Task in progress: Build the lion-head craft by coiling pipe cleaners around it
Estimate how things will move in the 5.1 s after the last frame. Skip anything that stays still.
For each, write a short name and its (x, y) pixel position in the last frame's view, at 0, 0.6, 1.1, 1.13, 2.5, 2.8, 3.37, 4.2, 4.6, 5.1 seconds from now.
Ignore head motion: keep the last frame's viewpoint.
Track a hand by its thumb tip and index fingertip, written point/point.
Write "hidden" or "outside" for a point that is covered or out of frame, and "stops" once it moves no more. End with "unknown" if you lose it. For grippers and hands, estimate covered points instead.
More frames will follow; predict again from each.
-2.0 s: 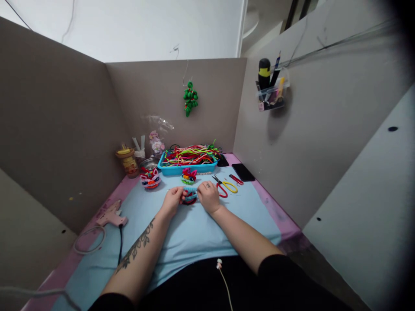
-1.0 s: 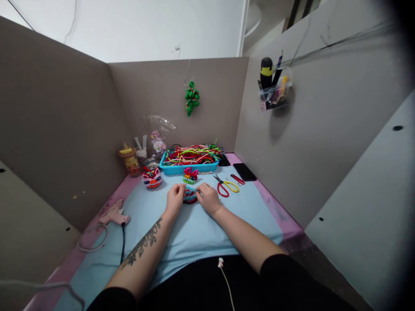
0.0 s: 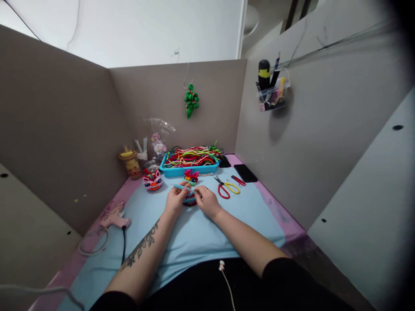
light blue pipe cleaner: (183, 187) (166, 183) (175, 185) (177, 185) (193, 189) stops
thin metal rod: (190, 189) (186, 187) (209, 182) (208, 180) hidden hidden hidden hidden hidden hidden
left hand: (186, 187)/(184, 183) (170, 181)/(168, 180) (179, 185)/(177, 181) (181, 186)/(179, 182) (190, 193)/(189, 187) (192, 194)/(191, 189) (191, 196)/(191, 194) (187, 192)/(184, 189) (190, 195)/(192, 191) (188, 193)/(189, 191)
right hand: (197, 193)/(193, 192) (199, 192)/(195, 190) (216, 184)/(212, 180) (214, 184)/(211, 179) (199, 191)/(196, 190) (198, 191)/(196, 191) (196, 193)/(194, 192) (201, 190)/(197, 187) (197, 193)/(196, 193) (199, 193)/(198, 193)

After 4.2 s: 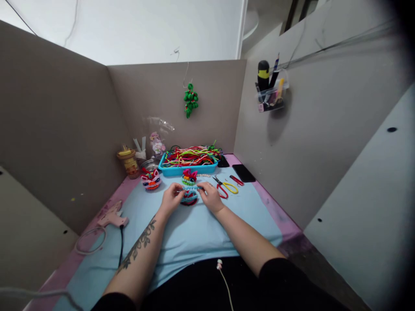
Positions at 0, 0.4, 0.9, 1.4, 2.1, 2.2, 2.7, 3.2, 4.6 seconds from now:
light blue pipe cleaner: (190, 188) (192, 192) (191, 190) (191, 189) (187, 200) (186, 201) (189, 198) (190, 189) (187, 191)
blue and red lion-head craft: (189, 198) (189, 198) (189, 198) (189, 198) (189, 198) (189, 198) (188, 195) (188, 188) (187, 185)
left hand: (185, 191)/(183, 189) (188, 194)/(190, 191) (186, 192)/(188, 191) (186, 193)/(186, 188) (173, 192)/(173, 191) (172, 194)/(174, 193) (179, 192)/(181, 190) (182, 188)/(185, 183) (192, 193)/(186, 178)
right hand: (199, 189)/(195, 187) (196, 193)/(194, 192) (197, 192)/(196, 193) (198, 191)/(195, 189) (196, 195)/(192, 193) (195, 200)/(190, 198) (196, 201)/(191, 200) (199, 194)/(195, 192) (193, 194)/(190, 194)

